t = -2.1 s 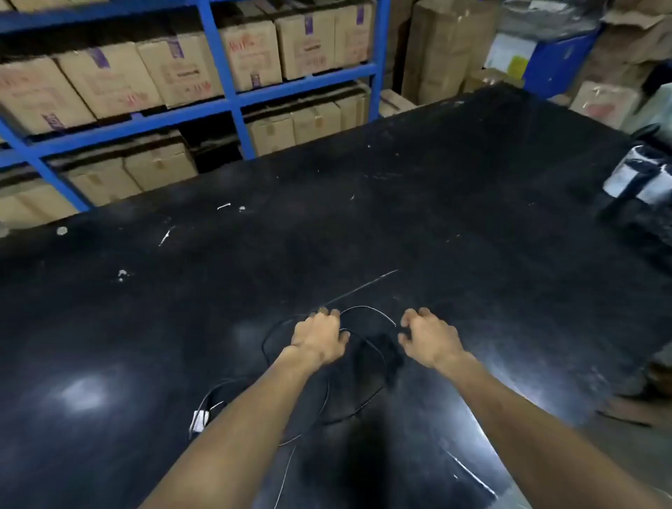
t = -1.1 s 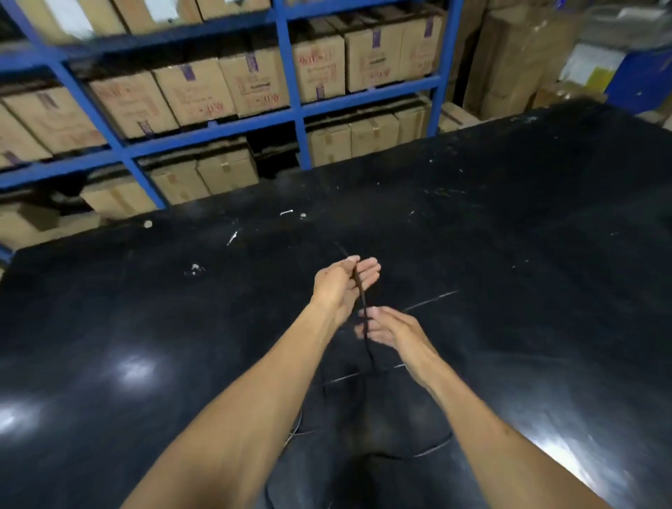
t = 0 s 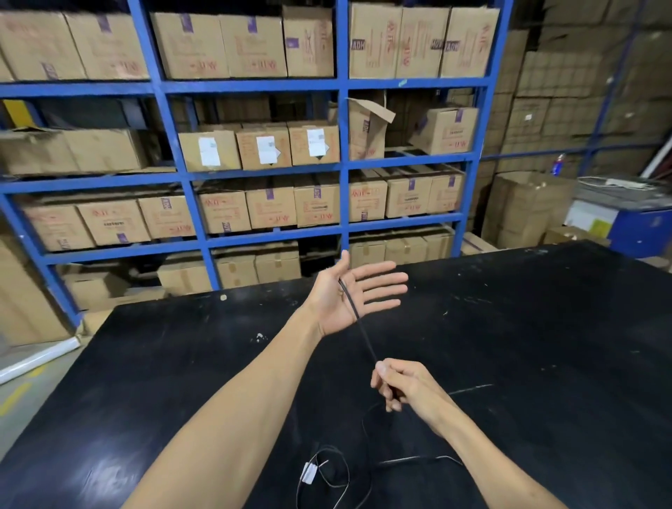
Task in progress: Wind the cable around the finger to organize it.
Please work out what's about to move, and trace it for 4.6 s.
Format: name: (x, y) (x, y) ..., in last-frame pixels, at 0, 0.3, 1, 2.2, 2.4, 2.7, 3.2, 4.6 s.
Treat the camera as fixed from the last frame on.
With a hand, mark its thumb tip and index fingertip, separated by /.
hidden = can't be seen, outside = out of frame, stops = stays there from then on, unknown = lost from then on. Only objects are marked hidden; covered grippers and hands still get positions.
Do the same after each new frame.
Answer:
black cable: (370, 352) (370, 408) (391, 413) (337, 277) (332, 275) (358, 341) (325, 306) (357, 372)
left hand: (356, 255)/(397, 274) (351, 253)/(392, 273) (311, 263)/(336, 267) (287, 243)/(313, 240) (295, 227)/(325, 220) (346, 289)/(386, 302) (332, 282)/(353, 305) (359, 319)/(389, 344)
right hand: (376, 364)/(375, 389) (392, 352)/(408, 378) (383, 312)/(368, 321) (365, 301)/(349, 303) (346, 335)/(330, 341) (374, 342)/(384, 337) (371, 287)/(368, 288) (376, 319)/(375, 312)

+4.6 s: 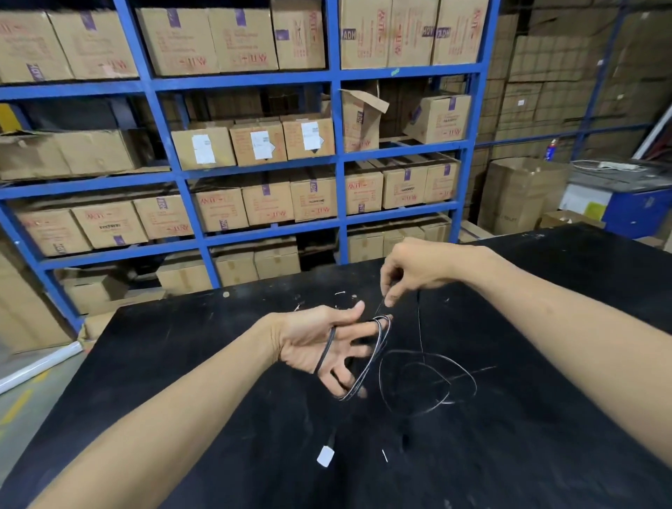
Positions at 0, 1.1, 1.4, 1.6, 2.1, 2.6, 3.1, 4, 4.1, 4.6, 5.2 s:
black cable: (370, 357) (354, 343) (332, 326) (326, 274) (326, 236) (301, 209) (330, 207) (341, 344) (339, 328) (335, 249) (350, 335)
black tie strip: (326, 455) (326, 455) (326, 455) (326, 455) (325, 422) hidden hidden (407, 347) stops
left hand: (370, 305)/(399, 329) (370, 295)/(394, 315) (343, 290)/(348, 312) (314, 245)/(337, 246) (307, 204)/(331, 200) (275, 181)/(297, 171) (313, 177)/(333, 172) (360, 311)/(372, 336) (349, 293)/(361, 322) (323, 218)/(347, 210) (358, 309)/(365, 335)
right hand: (385, 305)/(384, 299) (374, 310)/(381, 311) (371, 293)/(376, 297) (359, 301)/(343, 303) (368, 343)/(359, 344) (413, 339)/(392, 322) (340, 305)/(327, 305) (397, 282)/(420, 277) (395, 278)/(418, 281) (372, 312)/(368, 344) (384, 288)/(390, 294)

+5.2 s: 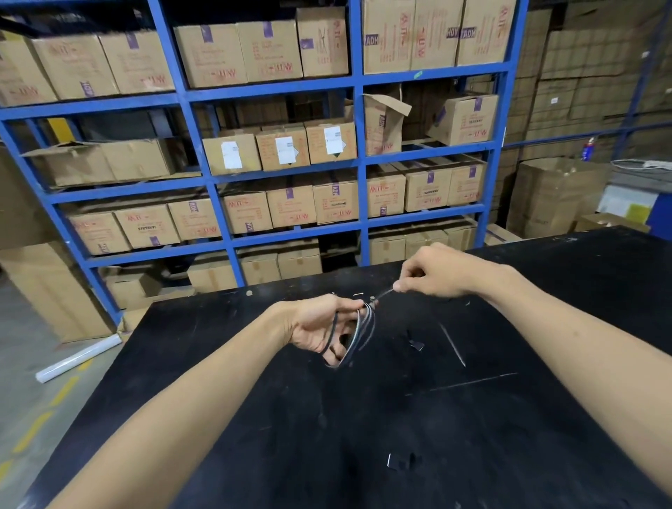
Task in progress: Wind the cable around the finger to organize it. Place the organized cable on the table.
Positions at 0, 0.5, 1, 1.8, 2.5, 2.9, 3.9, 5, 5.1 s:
black cable: (359, 331) (345, 264) (358, 340) (346, 269) (352, 289) (354, 299) (393, 381) (387, 394) (386, 400)
left hand: (367, 306)/(373, 332) (331, 239)/(354, 233) (370, 297)/(397, 303) (330, 238)/(357, 229) (341, 263)/(369, 268) (316, 243)/(349, 289) (373, 324)/(383, 315) (372, 381)/(377, 381) (368, 388)/(374, 388)
right hand: (393, 287)/(400, 292) (376, 311)/(361, 328) (397, 301)/(401, 300) (374, 321)/(370, 338) (384, 277)/(361, 290) (375, 289)/(360, 299) (380, 297)/(381, 308) (400, 373)/(390, 371) (397, 375)/(387, 379)

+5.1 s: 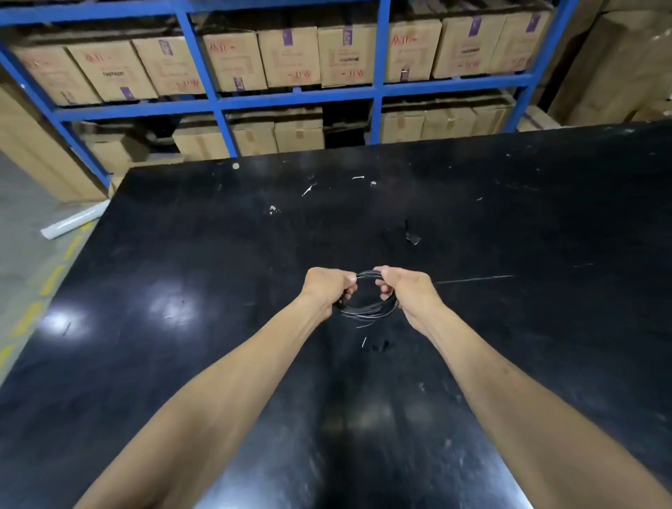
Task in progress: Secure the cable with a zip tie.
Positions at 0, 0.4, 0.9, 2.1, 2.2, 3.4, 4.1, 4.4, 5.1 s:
black cable: (368, 296) (345, 308) (357, 288) (360, 272) (358, 272) (369, 270) (340, 229) (361, 228) (362, 232)
black tie strip: (374, 344) (377, 337) (387, 279) (365, 237) (361, 235) hidden (351, 210) (357, 263) (367, 268)
left hand: (350, 282)/(356, 283) (326, 298)/(331, 295) (340, 278)/(339, 275) (352, 257)/(358, 252) (351, 255)/(357, 250) (357, 245)/(359, 241) (329, 213)/(332, 220) (336, 201)/(346, 209) (350, 204)/(352, 218)
right hand: (383, 272)/(372, 276) (382, 327)/(390, 337) (394, 293)/(396, 294) (369, 266)/(377, 248) (369, 267)/(371, 242) (383, 231)/(377, 225) (367, 237)/(355, 228) (386, 216)/(373, 225) (392, 218)/(386, 195)

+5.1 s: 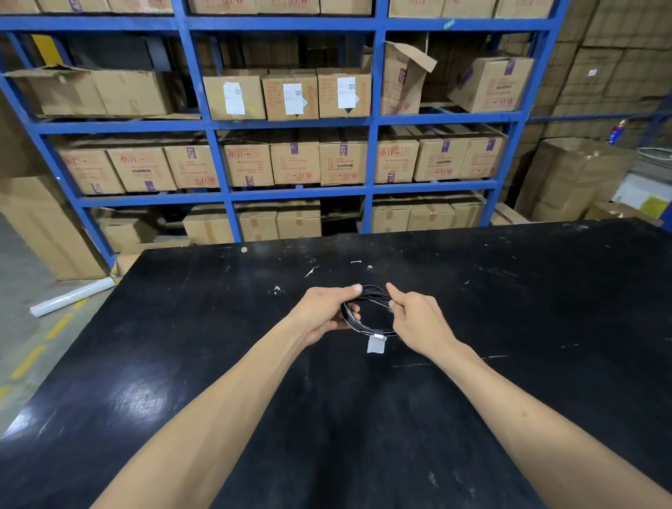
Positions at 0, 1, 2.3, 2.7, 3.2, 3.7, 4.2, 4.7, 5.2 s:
black cable: (370, 311) (382, 368) (395, 306) (417, 289) (419, 292) (415, 293) (399, 315) (404, 303) (406, 325)
black tie strip: (376, 343) (383, 395) (401, 322) (405, 324) (411, 327) (419, 331) (412, 339) (396, 332) (387, 345)
black tie strip: (412, 317) (412, 317) (397, 296) (399, 287) (402, 273) (395, 272) (400, 276) (404, 269) (400, 297)
left hand: (360, 287)/(360, 298) (363, 352)/(369, 354) (379, 295)/(381, 297) (402, 278)/(406, 279) (403, 285)/(395, 280) (394, 283)/(396, 282) (391, 285)/(397, 279) (395, 275)/(400, 270) (395, 274)/(394, 291)
right hand: (395, 299)/(388, 279) (423, 363)/(421, 366) (408, 294)/(409, 301) (417, 291)/(416, 299) (411, 295)/(406, 292) (398, 296)/(401, 301) (404, 300)/(400, 286) (409, 272)/(408, 267) (425, 299)/(412, 296)

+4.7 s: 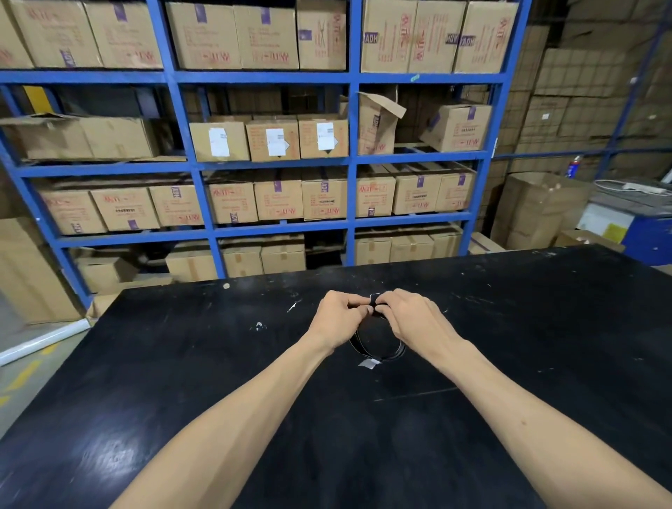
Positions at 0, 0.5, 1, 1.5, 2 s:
black cable: (377, 334) (380, 356) (384, 351) (403, 387) (396, 395)
black tie strip: (370, 363) (362, 377) (406, 355) (425, 391) (416, 399)
black tie strip: (375, 301) (373, 328) (358, 348) (380, 389) (375, 396)
left hand: (367, 308)/(372, 302) (367, 306)/(368, 323) (369, 356)/(367, 353) (376, 390)/(380, 388) (376, 398)/(375, 399)
right hand: (379, 304)/(379, 299) (397, 330)/(385, 327) (403, 354)/(403, 354) (430, 394)/(423, 386) (414, 396)/(411, 390)

